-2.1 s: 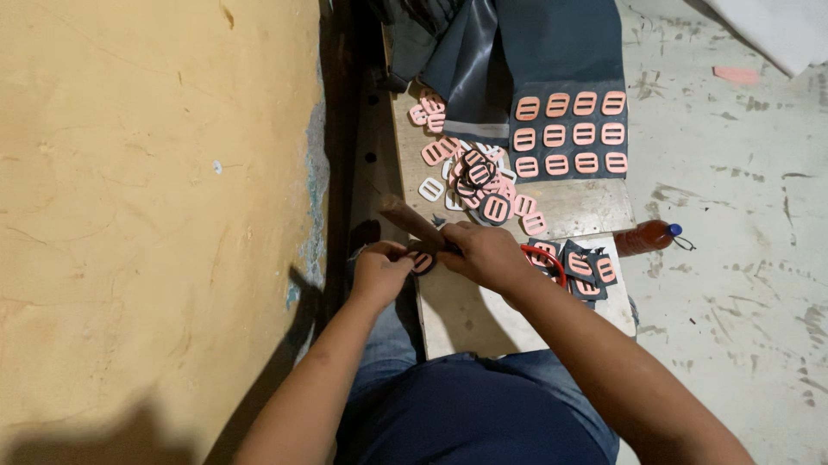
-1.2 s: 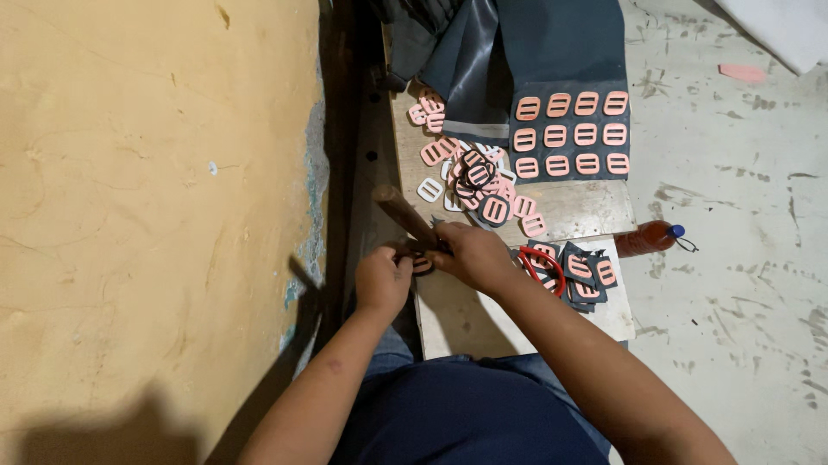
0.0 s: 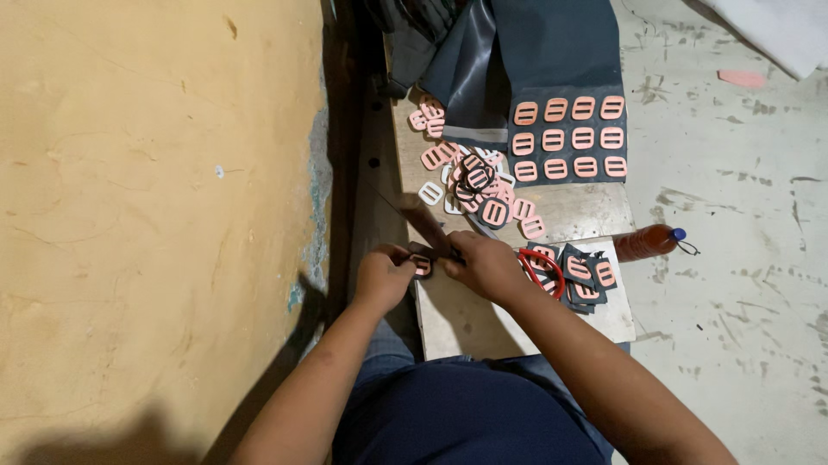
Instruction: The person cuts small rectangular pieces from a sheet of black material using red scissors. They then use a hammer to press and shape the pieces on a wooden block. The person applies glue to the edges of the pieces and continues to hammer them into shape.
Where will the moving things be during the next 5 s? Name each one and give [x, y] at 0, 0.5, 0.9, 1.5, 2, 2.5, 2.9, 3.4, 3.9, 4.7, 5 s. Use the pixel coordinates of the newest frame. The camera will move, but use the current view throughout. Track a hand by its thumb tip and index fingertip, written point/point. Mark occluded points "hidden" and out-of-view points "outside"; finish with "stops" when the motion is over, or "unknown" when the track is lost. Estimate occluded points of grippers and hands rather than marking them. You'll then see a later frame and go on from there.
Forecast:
wooden-handled hammer: [430, 230] [430, 222] [430, 230] [431, 217] [431, 216] [439, 214] [444, 214] [436, 223] [429, 228] [430, 215] [427, 226]

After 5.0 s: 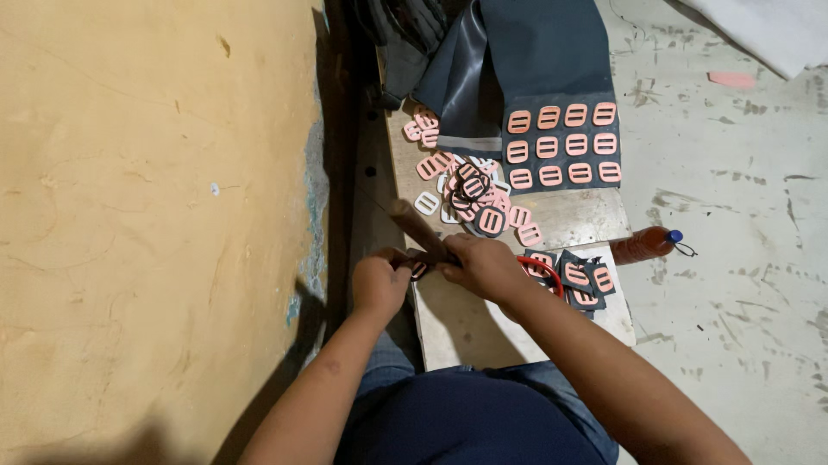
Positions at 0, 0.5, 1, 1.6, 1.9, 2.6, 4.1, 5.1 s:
wooden-handled hammer: [424, 235] [429, 233] [433, 231] [432, 223] [434, 230] [420, 211] [421, 227] [416, 241]
right hand: [442, 272]/[448, 255] [444, 269]/[451, 254] [444, 270]/[452, 255] [437, 265]/[448, 253] [443, 268]/[452, 255] [430, 257]/[441, 243] [438, 265]/[447, 250] [439, 270]/[447, 254]

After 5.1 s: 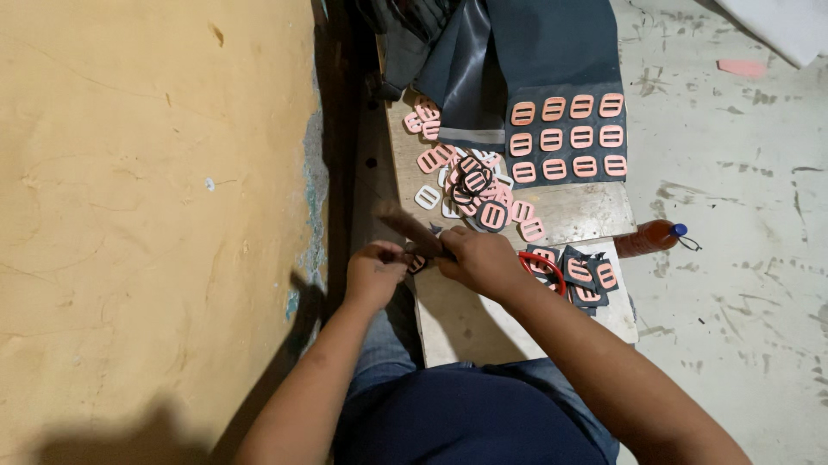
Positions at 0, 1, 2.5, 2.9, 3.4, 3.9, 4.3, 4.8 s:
wooden-handled hammer: [417, 235] [510, 269] [471, 282] [452, 277] [459, 278] [462, 273] [487, 290] [487, 309]
pink buckle wrapped in black material: [414, 262] [417, 261] [411, 260] [415, 263] [414, 265] [418, 263] [412, 255] [427, 211]
left hand: [405, 262]/[402, 251] [411, 263]/[410, 254] [410, 259]/[411, 247] [413, 261]/[409, 254] [408, 258]/[404, 258] [412, 255]/[408, 252] [407, 253]/[407, 246] [422, 209]/[417, 202]
right hand: [440, 265]/[448, 248] [474, 273]/[476, 253] [463, 281]/[462, 247] [437, 278]/[440, 249] [446, 280]/[449, 249] [441, 269]/[443, 233] [473, 284]/[478, 265] [462, 294]/[479, 281]

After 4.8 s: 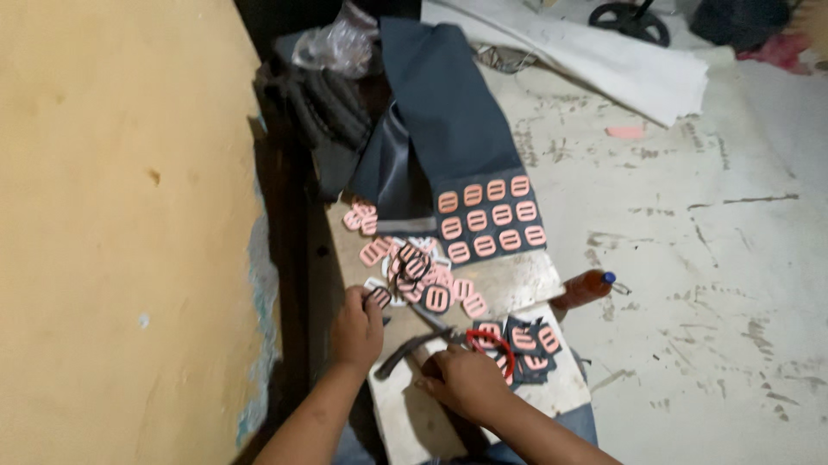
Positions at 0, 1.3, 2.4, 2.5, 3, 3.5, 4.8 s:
wooden-handled hammer: [446, 394] [432, 377] stops
dark sheet with rows of pink buckles: [459, 136] [442, 84] [425, 107] [432, 113] [428, 104] [404, 102] [414, 123]
right hand: [422, 378]/[438, 362] [503, 119]/[498, 116] [444, 203]/[443, 174] [461, 218]/[478, 205] [489, 165]/[485, 168] [303, 258]/[299, 246] [512, 144]/[512, 150]

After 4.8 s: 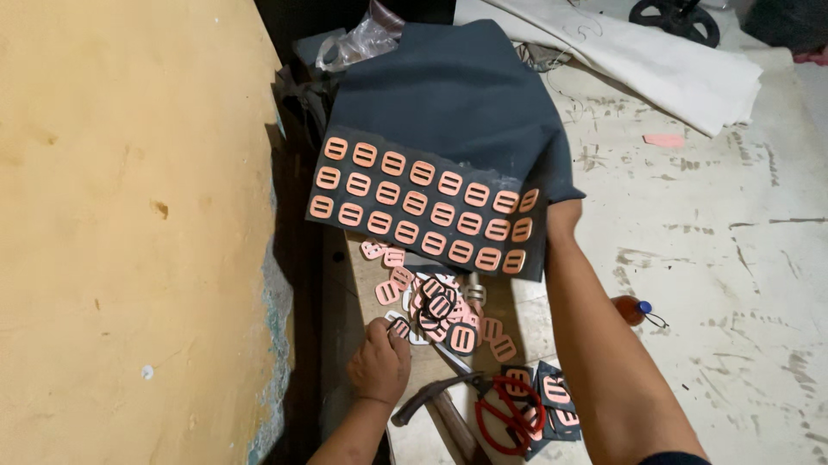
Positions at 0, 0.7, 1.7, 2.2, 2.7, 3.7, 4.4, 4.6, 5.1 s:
pink buckle wrapped in black material: [399, 329] [408, 315] [439, 273] [462, 142] [464, 211] [466, 327] [495, 326] [499, 328] [469, 378]
dark sheet with rows of pink buckles: [442, 139] [462, 184] [478, 194] [498, 164] [510, 10] [425, 160] stops
orange-handled glue brush: hidden hidden hidden hidden [554, 252] [536, 261] [554, 283] [587, 291] [617, 376]
left hand: [396, 331]/[387, 324] [400, 315]/[401, 315] [429, 268]/[437, 268] [447, 136]/[456, 135] outside [453, 326]/[455, 314] [484, 327]/[487, 310] [488, 327]/[492, 306] [456, 372]/[458, 362]
right hand: [549, 165]/[547, 170] [522, 265]/[531, 254] [526, 303]/[536, 282] [634, 224]/[635, 210] [586, 103]/[599, 70] [535, 265]/[544, 257] [547, 269]/[552, 267] [581, 288]/[588, 275] [662, 362]/[629, 351]

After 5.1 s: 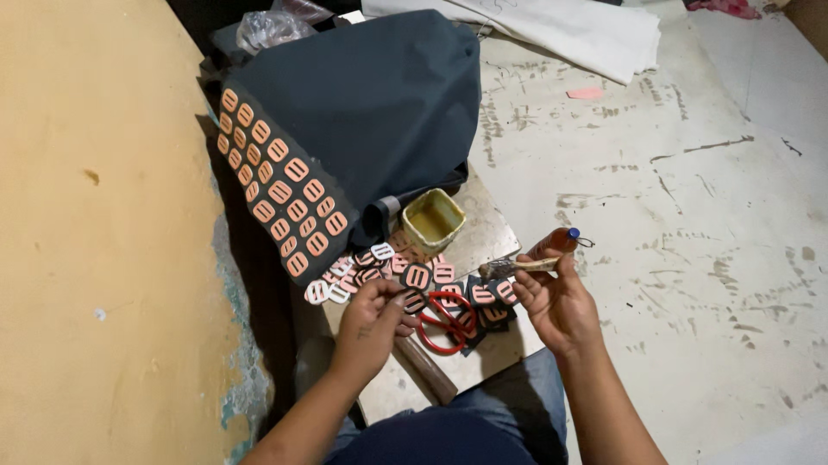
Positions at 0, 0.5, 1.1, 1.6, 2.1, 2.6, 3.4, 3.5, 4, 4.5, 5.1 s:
pink buckle wrapped in black material: [411, 302] [370, 339] [366, 356] [366, 327] [374, 314] [382, 322] [385, 325] [388, 325] [381, 325] [388, 324] [391, 322]
orange-handled glue brush: [524, 266] [490, 232] [441, 219] [483, 245] [490, 315] [468, 323] [459, 362] [454, 367] [442, 381] [456, 352] [457, 346]
left hand: [399, 299]/[401, 291] [369, 337]/[369, 337] [369, 353]/[373, 350] [366, 331]/[372, 320] [378, 316]/[373, 294] [383, 324]/[381, 299] [394, 330]/[396, 311] stops
right hand: [570, 258]/[545, 256] [482, 237]/[483, 225] [442, 226]/[440, 211] [476, 234]/[479, 229] [463, 317]/[457, 298] [439, 327]/[437, 309] [428, 352]/[428, 336] [429, 352]/[428, 336] [424, 366]/[416, 349] [430, 346]/[433, 330] [430, 343]/[432, 328]

